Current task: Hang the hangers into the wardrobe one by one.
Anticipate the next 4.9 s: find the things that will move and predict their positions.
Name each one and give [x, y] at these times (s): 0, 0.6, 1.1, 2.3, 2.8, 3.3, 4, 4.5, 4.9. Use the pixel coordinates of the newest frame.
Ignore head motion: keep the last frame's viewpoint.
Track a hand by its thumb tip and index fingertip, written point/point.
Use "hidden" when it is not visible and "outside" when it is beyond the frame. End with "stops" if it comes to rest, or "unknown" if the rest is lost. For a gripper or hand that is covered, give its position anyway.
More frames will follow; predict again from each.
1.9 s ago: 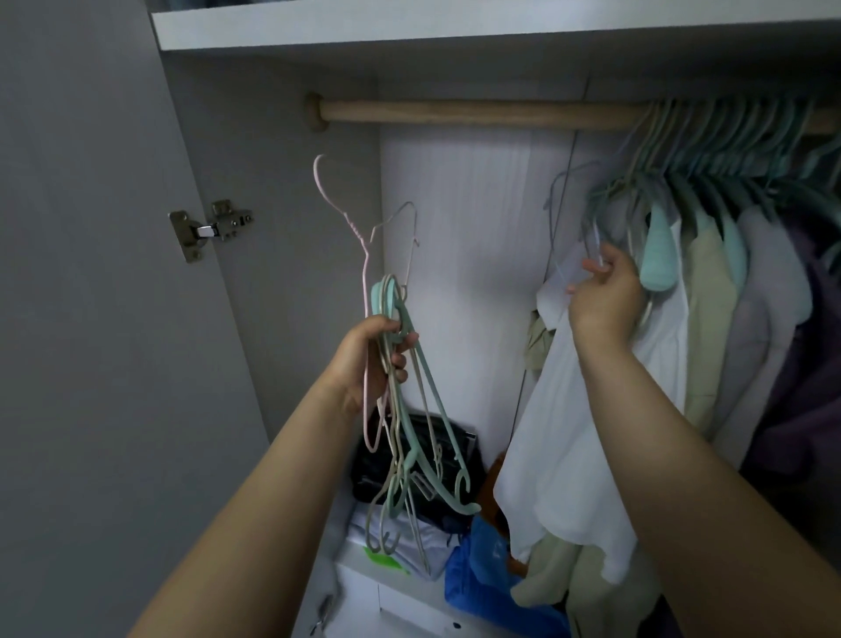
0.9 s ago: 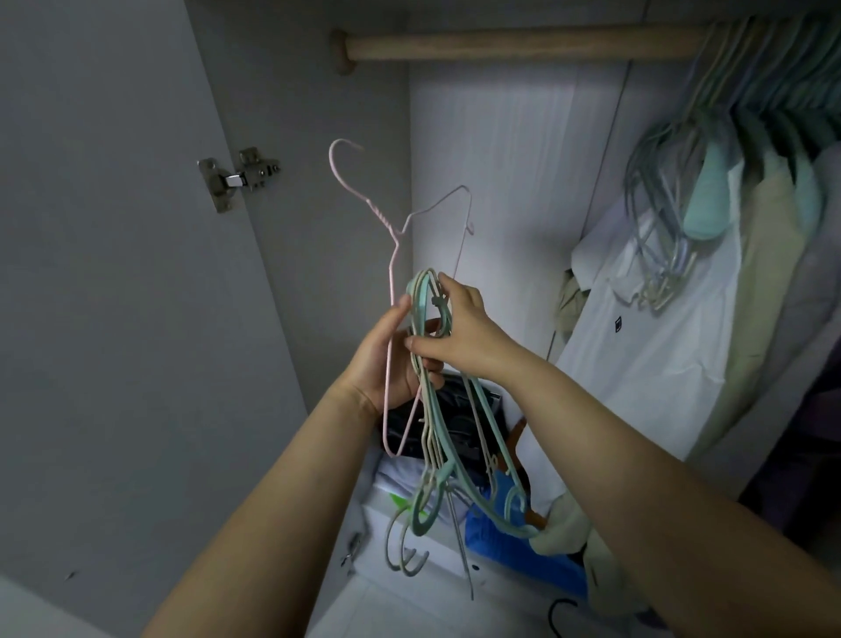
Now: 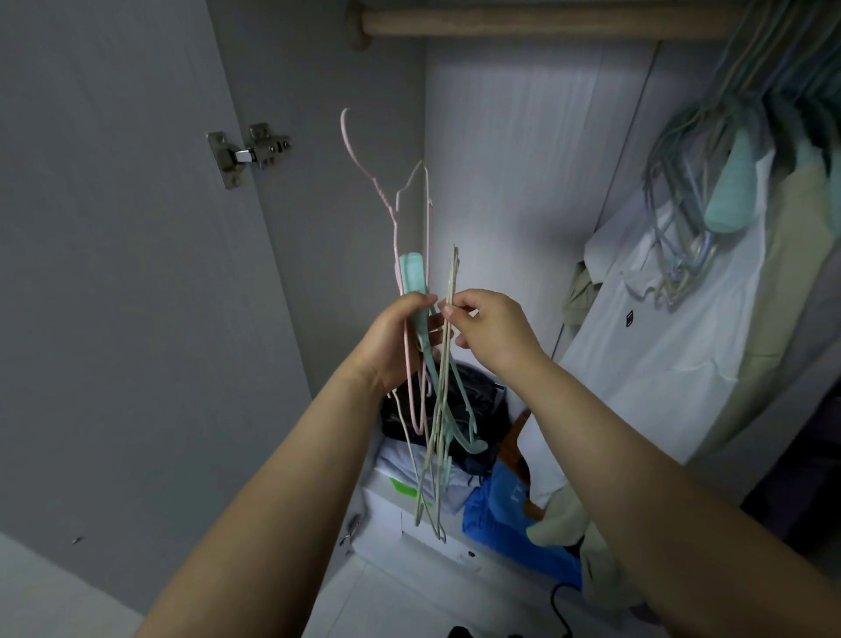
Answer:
pink wire hanger: [411, 270] [399, 261] [417, 265] [372, 253] [353, 234] [400, 244] [391, 270] [380, 228] [430, 267]
pale pink wire hanger: [418, 428] [418, 428] [411, 431] [399, 400] [409, 403] [402, 418] [394, 436] [418, 408] [409, 360]
mint plastic hanger: [440, 368] [440, 358] [447, 361] [438, 359] [436, 344] [446, 361] [459, 371] [468, 383] [528, 370]
white wire hanger: [443, 381] [450, 371] [468, 368] [496, 373] [475, 376] [437, 361] [459, 410] [471, 422] [513, 401]
white wire hanger: [438, 388] [443, 378] [432, 381] [392, 377] [405, 381] [429, 374] [446, 410] [455, 422] [504, 400]
left hand: [440, 306]/[448, 312] [433, 298]/[446, 300] [445, 310]/[447, 306] [389, 299]/[390, 292] [385, 288]/[387, 277] [429, 281]/[451, 289] [406, 299]/[433, 299] [416, 274]/[435, 259] [448, 281]/[453, 300]
right hand: [444, 303]/[445, 318] [445, 291]/[453, 305] [460, 279]/[453, 280] [596, 312]/[609, 290] [525, 303]/[515, 287] [431, 301]/[425, 257] [454, 306]/[461, 306] [488, 296]/[450, 325] [527, 298]/[529, 317]

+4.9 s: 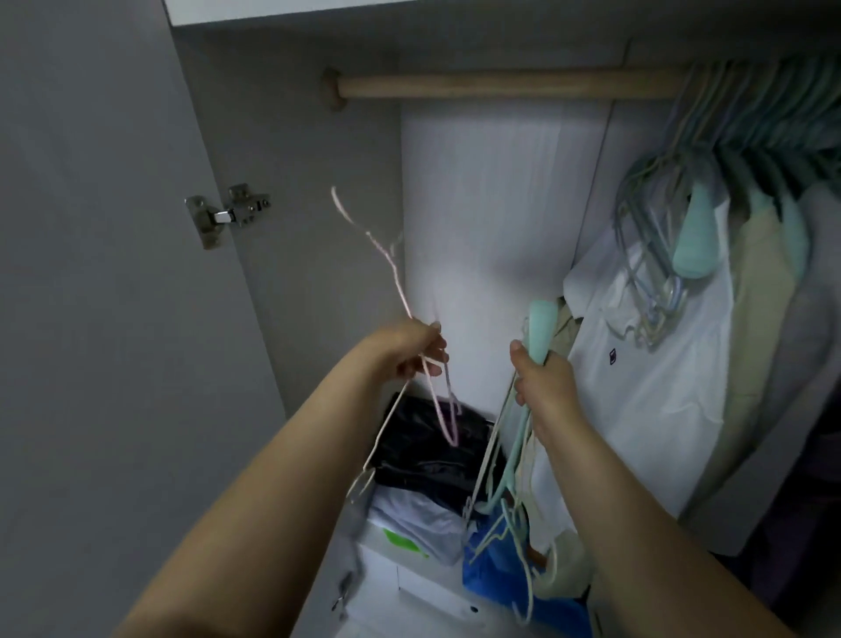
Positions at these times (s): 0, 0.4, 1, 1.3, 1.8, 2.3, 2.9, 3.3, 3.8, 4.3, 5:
pink wire hanger: [414, 316] [509, 220] [548, 197] [567, 226] [567, 230] [567, 230] [567, 230] [610, 231] [610, 266] stops
pale pink wire hanger: [397, 414] [440, 314] [496, 261] [464, 354] [426, 343] [442, 193] [528, 197] [598, 204] [589, 270] stops
mint plastic hanger: [519, 414] [571, 385] [595, 372] [603, 374] [567, 381] [572, 349] [600, 341] [609, 346] [533, 392] [474, 432] [378, 403]
white wire hanger: [506, 447] [550, 409] [589, 398] [599, 408] [560, 428] [554, 390] [581, 377] [589, 382] [550, 430] [485, 429] [408, 410]
white wire hanger: [497, 447] [542, 408] [577, 395] [586, 405] [551, 427] [545, 390] [570, 376] [579, 380] [523, 427] [450, 445] [368, 418]
left hand: [433, 327]/[439, 346] [505, 218]/[505, 244] [544, 195]/[547, 205] [579, 174]/[566, 242] [424, 252]/[437, 274] [420, 224]/[417, 264] [472, 221]/[485, 230] [527, 271]/[543, 237] [530, 344]/[539, 374] [475, 384]/[488, 394] [361, 356]/[378, 358]
right hand: [512, 341]/[515, 360] [585, 301]/[583, 330] [618, 263]/[598, 297] [625, 269]/[611, 308] [561, 278]/[569, 315] [605, 249]/[584, 281] [637, 231]/[613, 261] [649, 240]/[624, 269] [540, 340]/[524, 335] [491, 353]/[489, 343] [496, 337]/[480, 332]

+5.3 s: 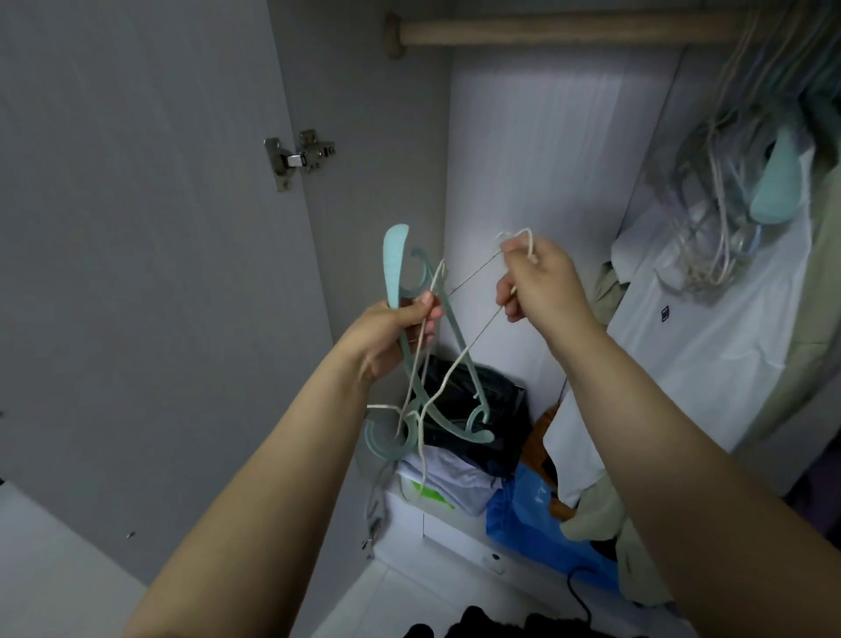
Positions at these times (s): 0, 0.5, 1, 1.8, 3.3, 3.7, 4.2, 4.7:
mint plastic hanger: [431, 349] [476, 357] [433, 318] [488, 367] [496, 330] [519, 313] [621, 135] [685, 138]
white wire hanger: [457, 329] [474, 364] [466, 358] [479, 342] [404, 322] [394, 300] [438, 278] [471, 282]
white wire hanger: [420, 355] [451, 371] [455, 358] [470, 345] [392, 323] [385, 304] [424, 285] [460, 288]
left hand: [434, 299]/[439, 306] [467, 293]/[473, 308] [353, 262]/[379, 280] [495, 337]/[496, 355] [415, 244]/[435, 274] [416, 228]/[416, 259] [438, 211]/[452, 216] [468, 211]/[481, 207]
right hand: [509, 241]/[499, 250] [458, 279]/[457, 285] [548, 313]/[541, 311] [524, 272]/[513, 292] [549, 422]/[566, 359] [551, 410]/[586, 357] [599, 122]/[581, 165] [678, 102]/[646, 153]

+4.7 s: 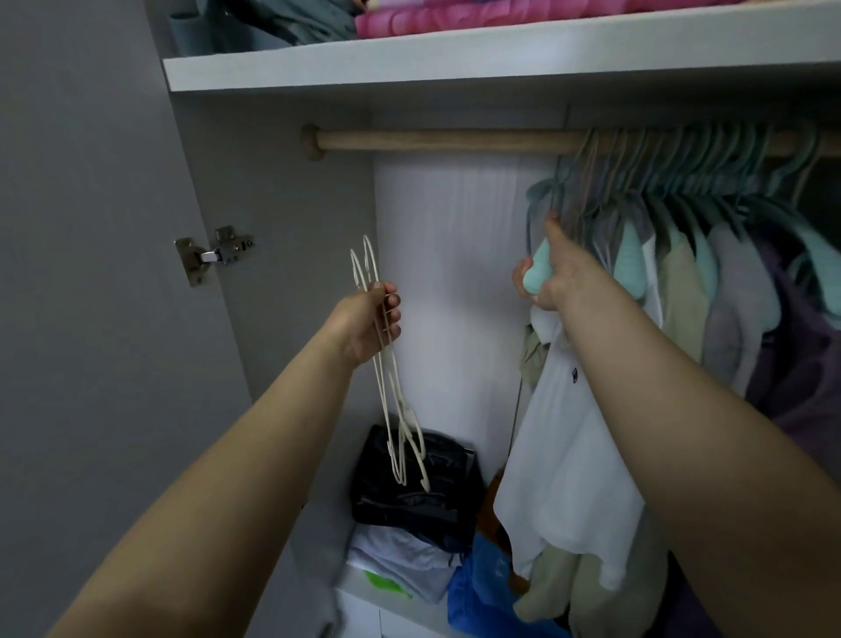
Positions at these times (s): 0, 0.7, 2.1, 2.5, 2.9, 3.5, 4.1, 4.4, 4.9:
mint plastic hanger: [545, 237] [593, 243] stops
white wire hanger: [390, 362] [412, 408] [442, 357] [488, 270] [552, 254] [573, 259] [574, 237] [577, 238] [578, 247]
white wire hanger: [380, 368] [388, 409] [313, 460] [342, 375] [393, 352] [463, 240] [489, 214] [557, 243] [569, 249]
left hand: [383, 295]/[392, 292] [415, 336]/[432, 352] [311, 374]/[325, 376] [355, 316]/[368, 327] [390, 249]/[395, 278] [489, 318]/[466, 312] [505, 229]/[481, 233] [565, 274]/[533, 277] [496, 311]/[504, 296]
right hand: [546, 202]/[531, 240] [424, 341]/[420, 285] [512, 298]/[541, 330] [552, 256]/[542, 282] [577, 252]/[572, 272] [576, 300]/[585, 292] [589, 279]/[576, 291] [577, 264]/[594, 248] [504, 312]/[496, 297]

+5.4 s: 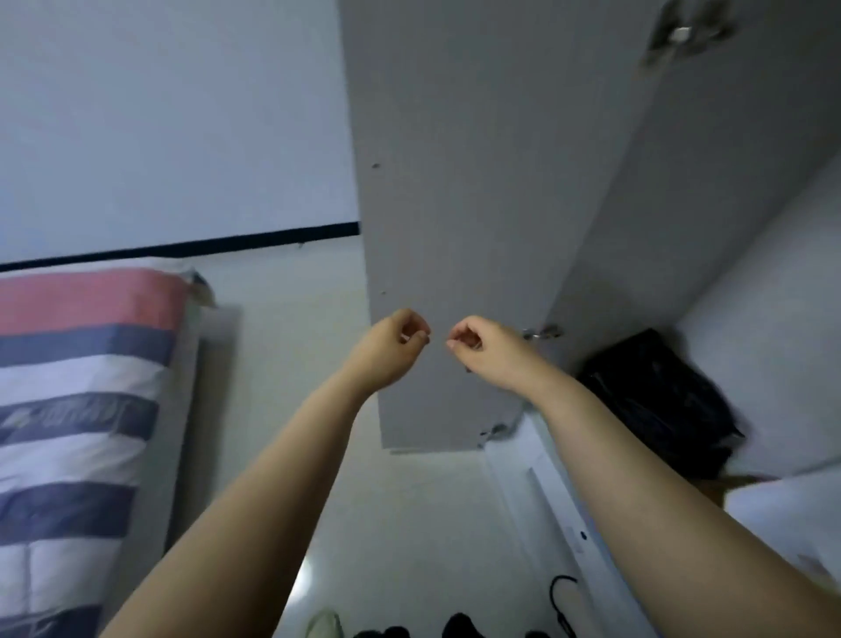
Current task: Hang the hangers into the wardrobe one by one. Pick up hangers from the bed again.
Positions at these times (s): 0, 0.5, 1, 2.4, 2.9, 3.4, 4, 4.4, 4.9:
left hand: [422, 333]/[427, 336] outside outside outside outside outside outside outside outside
right hand: [446, 342]/[448, 342] [8, 483]/[38, 457] outside outside outside/[13, 522] outside outside outside outside

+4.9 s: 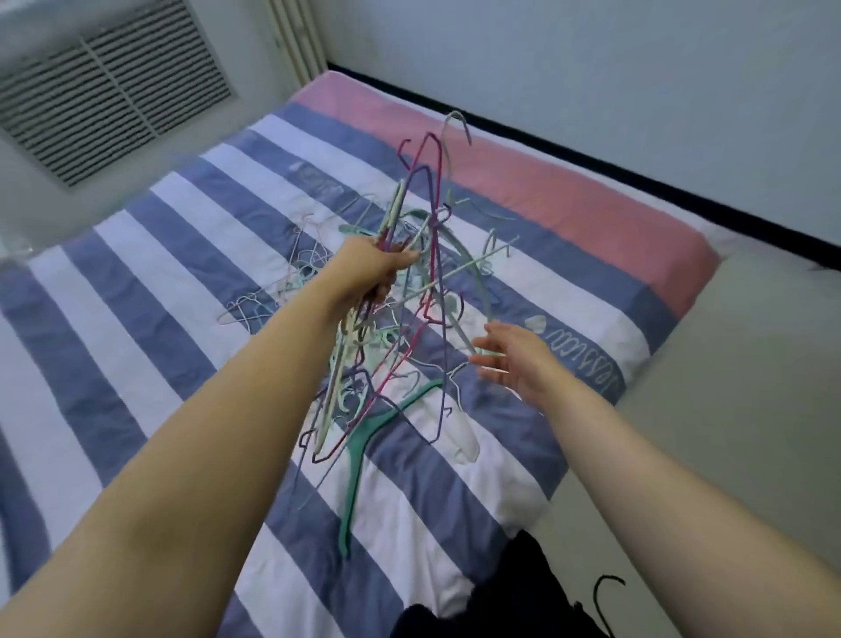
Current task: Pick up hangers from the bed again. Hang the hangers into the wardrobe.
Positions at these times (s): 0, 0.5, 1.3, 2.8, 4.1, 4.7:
bunch of colorful wire hangers: [394, 303] [348, 247] [335, 271] outside hidden hidden
mint plastic hanger: [460, 270] [455, 380] [548, 381] outside hidden hidden
left hand: [416, 257]/[397, 259] [370, 152]/[352, 161] [349, 175]/[333, 182] outside unknown
right hand: [488, 324]/[479, 331] [470, 292]/[461, 275] [499, 263]/[498, 265] outside unknown

